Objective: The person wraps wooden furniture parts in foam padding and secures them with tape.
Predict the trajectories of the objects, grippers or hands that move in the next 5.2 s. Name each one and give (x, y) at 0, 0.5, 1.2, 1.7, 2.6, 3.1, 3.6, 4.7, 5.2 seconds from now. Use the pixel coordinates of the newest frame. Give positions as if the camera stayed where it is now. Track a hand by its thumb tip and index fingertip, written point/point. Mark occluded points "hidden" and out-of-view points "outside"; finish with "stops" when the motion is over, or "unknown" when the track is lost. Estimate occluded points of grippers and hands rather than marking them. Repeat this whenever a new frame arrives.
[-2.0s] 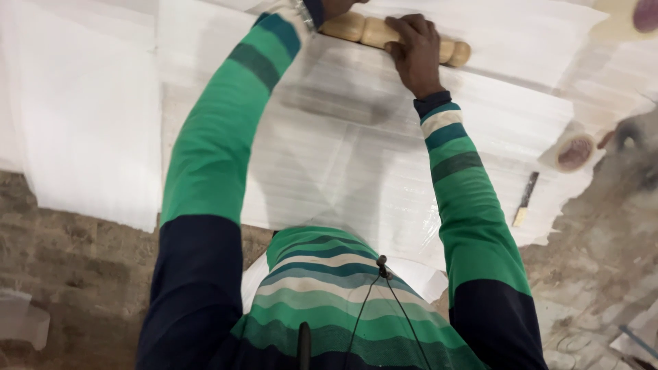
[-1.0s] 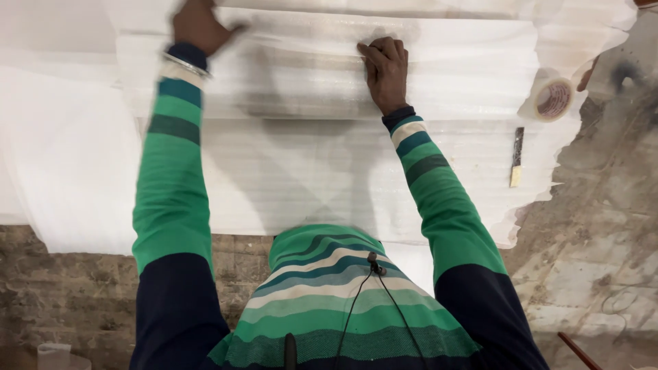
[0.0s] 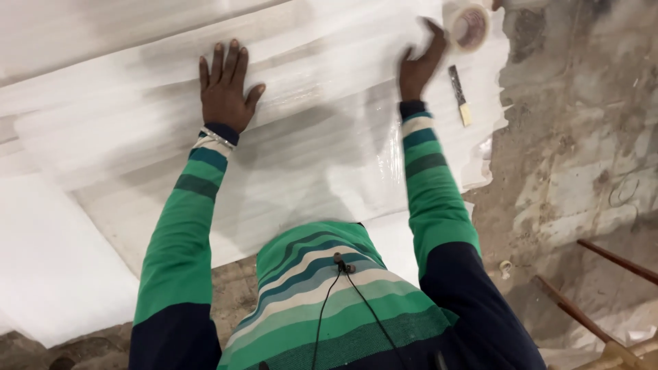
white foam wrapping sheet: (242, 87) (207, 99) stops
roll of clear packing tape: (468, 28) (467, 5) (215, 74) (230, 64) (218, 63) (224, 99) (227, 95) (280, 139) (294, 135)
left hand: (264, 84)/(244, 48) (253, 93)/(229, 60) (226, 30)/(209, 14) (233, 6)/(240, 14) outside/(240, 9) (241, 7)/(238, 11) (223, 39)/(223, 22) (257, 72)/(245, 33) (288, 75)/(285, 34)
right hand: (410, 47)/(424, 20) (461, 26)/(471, 20) (244, 48)/(249, 50) (248, 42)/(249, 52) (240, 62)/(244, 47) (241, 89)/(243, 71) (259, 84)/(266, 52) (283, 109)/(279, 112) (290, 101)/(286, 104)

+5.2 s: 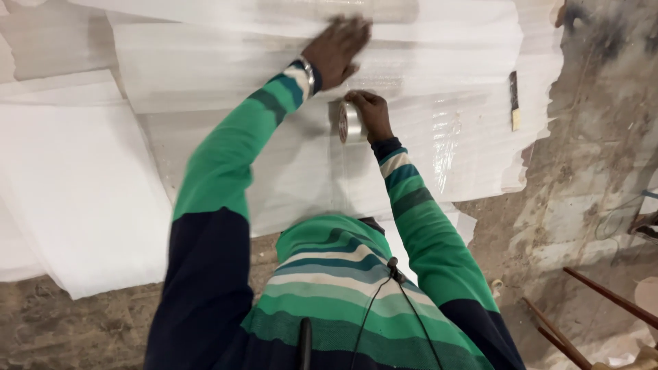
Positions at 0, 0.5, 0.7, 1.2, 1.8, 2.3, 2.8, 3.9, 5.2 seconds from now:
white foam wrapping sheet: (319, 49) (319, 49) (319, 49) (319, 49) (319, 49) (115, 15) (120, 3) (28, 6) (69, 31)
roll of clear packing tape: (354, 121) (356, 133) (356, 137) (359, 136) (350, 153) (357, 141) stops
left hand: (360, 66)/(369, 28) (353, 81)/(355, 79) (359, 97)/(369, 92) (366, 96)/(365, 95) (319, 110)/(317, 99) (232, 39)/(217, 24) (232, 10)/outside (220, 69)/(186, 77) (196, 43)/(176, 37)
right hand: (353, 91)/(347, 94) (358, 102)/(361, 103) (355, 111)/(352, 114) (355, 120)/(352, 120) (341, 143)/(347, 117) (228, 21)/outside outside (194, 21)/(169, 6) (192, 26)/(180, 16)

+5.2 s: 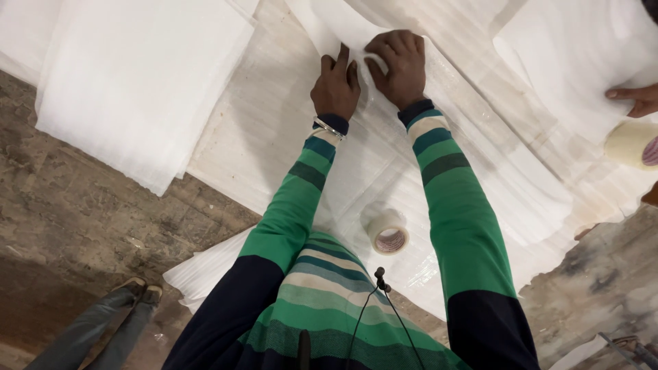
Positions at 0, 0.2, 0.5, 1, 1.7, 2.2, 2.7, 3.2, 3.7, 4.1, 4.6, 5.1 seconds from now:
white foam wrapping sheet: (416, 118) (420, 121) (423, 122) (449, 133) (465, 138) (466, 140) (470, 144) (469, 145) (462, 142) (461, 147) (462, 153) (462, 153)
roll of clear packing tape: (388, 233) (388, 233) (388, 233) (388, 233) (388, 233) (388, 233) (388, 233) (388, 233) (384, 223) (453, 168) (422, 94) (418, 93)
left hand: (354, 62)/(344, 42) (354, 69)/(347, 56) (345, 49)/(302, 31) (426, 116)/(431, 82) (419, 113)/(435, 93) (422, 97)/(435, 75) (423, 107)/(437, 85) (414, 129)/(427, 101) (417, 127)/(424, 95) (414, 128)/(426, 113) (399, 138)/(403, 128) (413, 68)/(410, 72)
right hand: (370, 56)/(373, 46) (365, 74)/(356, 47) (365, 76)/(355, 53) (395, 139)/(401, 128) (444, 137)/(459, 126) (424, 100)/(425, 103) (435, 107)/(435, 101) (429, 135)/(432, 128) (365, 237)/(372, 229) (436, 186)/(450, 169) (419, 115)/(421, 83) (418, 112)/(423, 85)

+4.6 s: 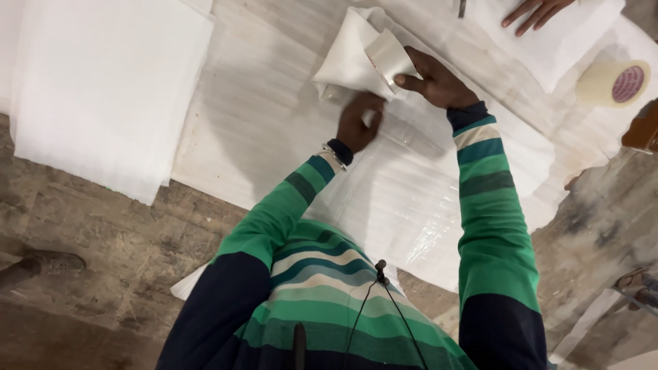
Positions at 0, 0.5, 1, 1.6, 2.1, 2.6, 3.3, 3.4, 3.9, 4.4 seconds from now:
roll of clear packing tape: (392, 60) (389, 61) (397, 71) (420, 82) (487, 149) (466, 123) (454, 118) (465, 113) (469, 96) (439, 100)
left hand: (381, 112)/(383, 100) (379, 37)/(377, 41) (369, 40)/(359, 52) (388, 68)/(393, 40) (402, 112)/(398, 50) (443, 146)/(450, 97) (414, 125)/(420, 73) (412, 118)/(414, 65) (414, 114)/(415, 57) (405, 110)/(415, 60)
right hand: (393, 82)/(390, 51) (393, 80)/(394, 53) (395, 82)/(404, 62) (401, 74)/(419, 65) (462, 134)/(483, 126) (493, 119)/(506, 117) (445, 120)/(462, 96) (450, 120)/(468, 99) (443, 103)/(475, 77) (435, 117)/(456, 96)

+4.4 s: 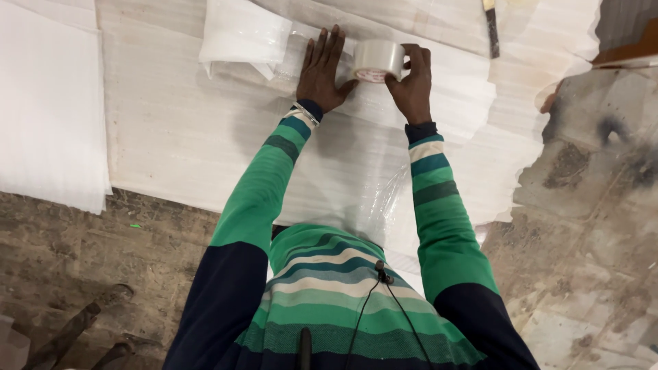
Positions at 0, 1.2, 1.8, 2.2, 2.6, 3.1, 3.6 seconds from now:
white foam wrapping sheet: (344, 64) (372, 67) (359, 64) (360, 64) (367, 60) (359, 51) (349, 45)
left hand: (356, 82)/(340, 30) (426, 106)/(440, 87) (408, 93)/(412, 76) (414, 84)/(414, 84) (421, 92)/(421, 88) (414, 99)/(427, 82) (432, 117)/(420, 78)
right hand: (387, 78)/(397, 49) (415, 68)/(422, 59) (417, 129)/(424, 122) (415, 110)/(414, 124) (427, 93)/(424, 97) (429, 100)/(434, 102) (433, 78)/(448, 72)

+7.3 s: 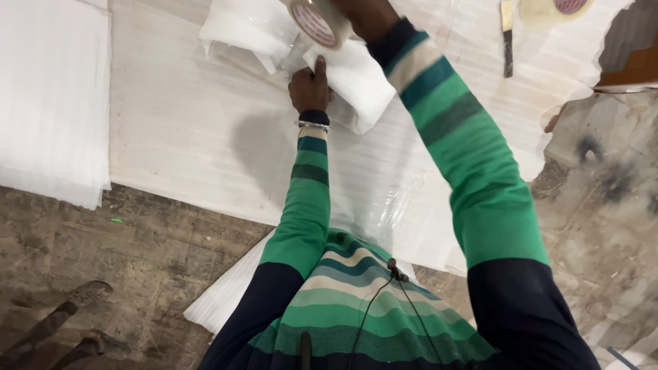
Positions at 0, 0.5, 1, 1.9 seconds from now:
white foam wrapping sheet: (298, 53) (307, 62) (306, 63) (318, 61)
roll of clear packing tape: hidden (419, 116) (400, 112) (430, 129)
left hand: (321, 55)/(323, 81) (319, 64)/(326, 76) (366, 80)/(365, 67) (417, 106)/(414, 102)

